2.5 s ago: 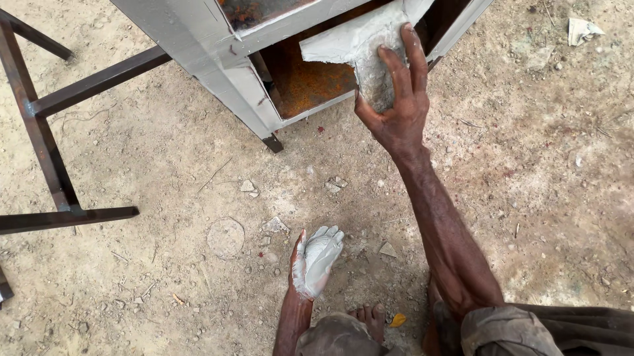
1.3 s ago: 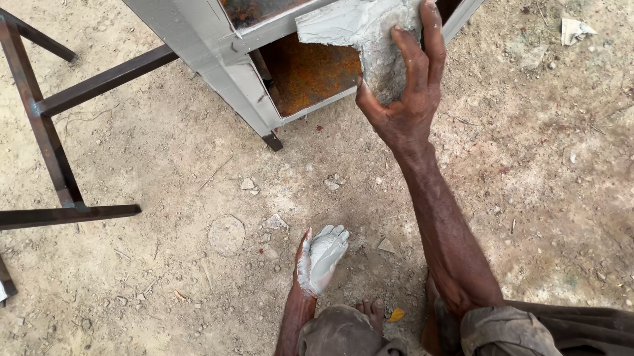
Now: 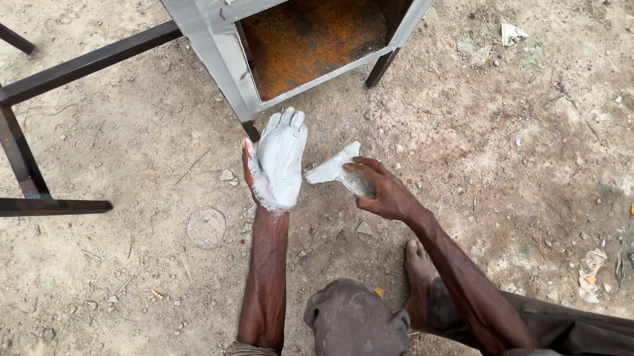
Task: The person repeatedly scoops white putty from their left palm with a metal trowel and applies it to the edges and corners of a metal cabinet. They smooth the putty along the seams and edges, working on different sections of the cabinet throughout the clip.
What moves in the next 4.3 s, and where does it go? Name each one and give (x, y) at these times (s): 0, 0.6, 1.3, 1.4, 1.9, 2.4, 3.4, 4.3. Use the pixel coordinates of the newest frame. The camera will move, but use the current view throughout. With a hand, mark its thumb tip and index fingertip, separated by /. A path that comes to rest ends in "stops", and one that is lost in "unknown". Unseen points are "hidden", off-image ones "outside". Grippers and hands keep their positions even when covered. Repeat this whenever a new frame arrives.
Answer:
T-shaped metal trowel: (342, 170) (421, 98) (381, 15) (403, 10) outside outside outside (408, 20)
lump of white putty: (280, 158) (286, 168) (291, 226) (293, 224) (292, 224) (298, 223) (303, 223) (307, 192)
left hand: (245, 144)/(279, 117) (261, 137)/(293, 131) (268, 205)/(294, 194) (270, 203)/(296, 192) (270, 203)/(296, 193) (276, 202)/(301, 193) (282, 200)/(307, 193) (287, 170)/(304, 162)
right hand: (356, 201)/(343, 166) (430, 131)/(407, 108) (370, 48)/(400, 7) (382, 51)/(415, 12) (390, 19)/outside (378, 28)/outside (385, 41)/outside (396, 75)/(422, 20)

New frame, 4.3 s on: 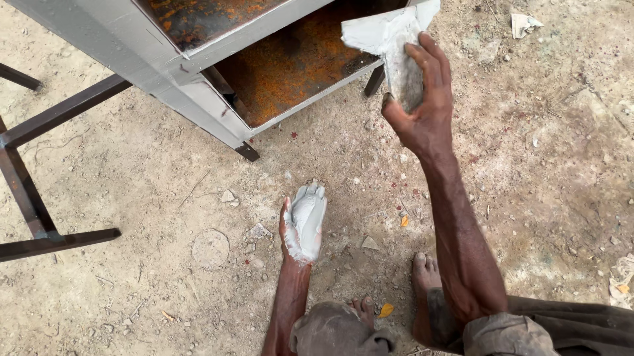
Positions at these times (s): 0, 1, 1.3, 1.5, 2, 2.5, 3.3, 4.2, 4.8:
T-shaped metal trowel: (398, 47) (358, 130) (272, 117) (274, 101) (464, 49) (400, 167) (312, 251) (282, 209) (328, 208)
lump of white putty: (308, 220) (279, 208) (294, 231) (298, 235) (311, 206) (282, 195) hidden (259, 209) (277, 198)
left hand: (287, 199)/(304, 188) (234, 199)/(269, 163) (259, 220)/(288, 194) (262, 222)/(291, 198) (272, 191)/(306, 166) (234, 182)/(280, 149) (286, 187)/(316, 185) (239, 196)/(276, 180) (248, 193)/(272, 170)
right hand: (390, 103)/(413, 47) (372, 175)/(363, 128) (304, 131)/(279, 104) (316, 126)/(293, 93) (435, 96)/(455, 48) (409, 183)/(397, 164) (349, 238)/(306, 255) (311, 246)/(288, 202) (343, 235)/(327, 193)

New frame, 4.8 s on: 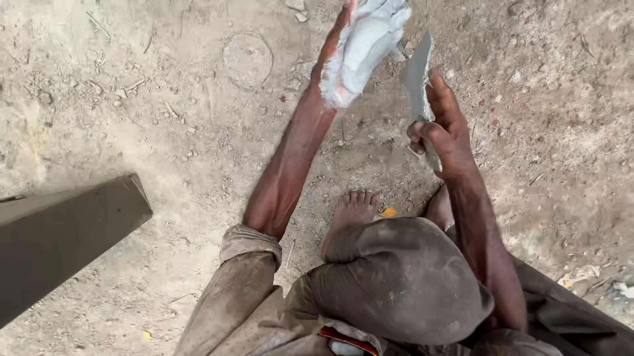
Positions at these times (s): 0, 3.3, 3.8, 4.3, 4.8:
T-shaped metal trowel: (421, 94) hidden outside outside (433, 76)
lump of white putty: (365, 47) (316, 162) (322, 158) (323, 157) (338, 91)
left hand: (339, 16)/(378, 4) (363, 215)/(363, 202) (368, 207)/(363, 192) (375, 207)/(360, 185) (294, 67)/(347, 46)

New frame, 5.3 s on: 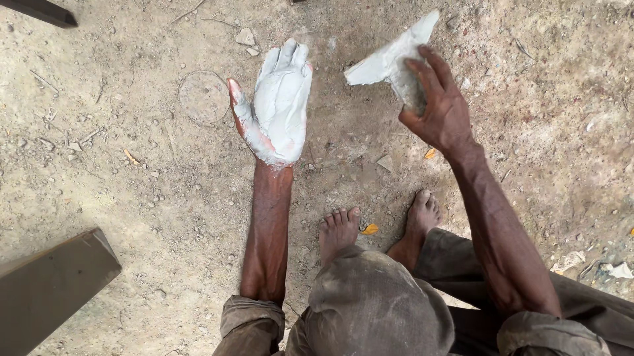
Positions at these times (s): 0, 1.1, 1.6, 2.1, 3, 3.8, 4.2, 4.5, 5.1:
T-shaped metal trowel: (398, 64) (395, 109) (355, 153) (423, 14) (412, 2) (414, 19) (410, 16) (408, 14) (448, 59)
lump of white putty: (281, 107) (311, 123) (346, 74) (299, 142) (303, 167) (307, 163) (308, 163) (308, 163) (312, 130)
left hand: (227, 85)/(274, 49) (253, 101)/(312, 63) (305, 27)/(361, 40) (275, 107)/(308, 102) (277, 141)/(307, 134) (281, 132)/(311, 126) (286, 132)/(316, 127) (291, 132)/(321, 127) (282, 97)/(317, 86)
right hand: (409, 108)/(414, 59) (427, 135)/(387, 110) (376, 178)/(362, 144) (396, 47)/(441, 14) (389, 14)/outside (393, 26)/(431, 0) (392, 13)/outside (390, 9)/outside (469, 90)/(436, 67)

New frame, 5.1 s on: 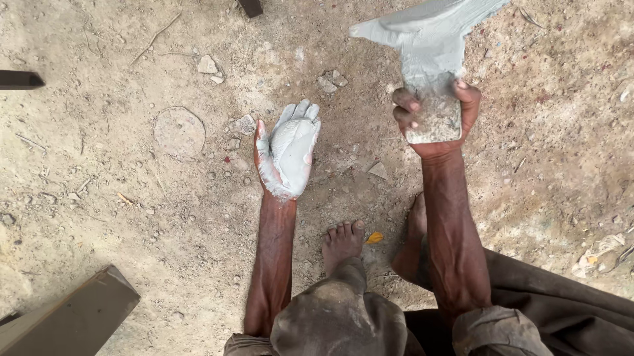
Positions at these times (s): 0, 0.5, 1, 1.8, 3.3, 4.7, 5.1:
T-shaped metal trowel: (432, 54) (330, 131) (337, 159) (349, 127) outside outside outside
lump of white putty: (292, 150) (300, 96) (310, 85) (327, 92) (294, 179) (299, 174) (308, 169)
left hand: (254, 124)/(292, 101) (251, 98)/(297, 59) (258, 39)/(313, 26) (293, 51)/(316, 45) (266, 152)/(298, 139) (270, 146)/(303, 133) (282, 140)/(314, 129)
right hand: (458, 89)/(420, 64) (355, 176)/(342, 130) (359, 200)/(339, 157) (369, 170)/(363, 126) outside outside outside

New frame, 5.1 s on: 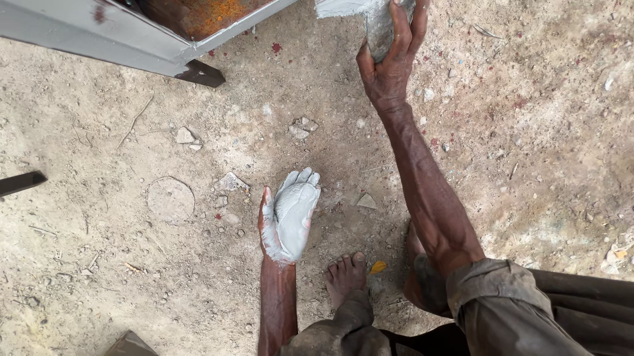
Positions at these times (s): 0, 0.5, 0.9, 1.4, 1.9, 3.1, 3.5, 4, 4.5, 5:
T-shaped metal trowel: (376, 14) (371, 18) (378, 23) (367, 34) (380, 37) (393, 145) (396, 40) (372, 32) (372, 30) (329, 85)
lump of white putty: (294, 214) (293, 215) (306, 216) (299, 216) (292, 199) (317, 170) (283, 183) (280, 213) (282, 206) (292, 199)
left hand: (264, 191)/(295, 173) (262, 194)/(292, 174) (275, 190)/(305, 173) (270, 195)/(298, 178) (260, 178)/(287, 158) (243, 151)/(300, 109) (229, 170)/(274, 132) (237, 203)/(271, 172) (238, 191)/(273, 160) (247, 187)/(284, 156)
right hand: (365, 24)/outside (356, 17)/outside (372, 45)/(397, 7) (352, 28)/outside (373, 67)/(404, 14) (422, 176)/(386, 141) (394, 77)/(419, 32) (358, 28)/outside (355, 36)/outside (352, 110)/(341, 77)

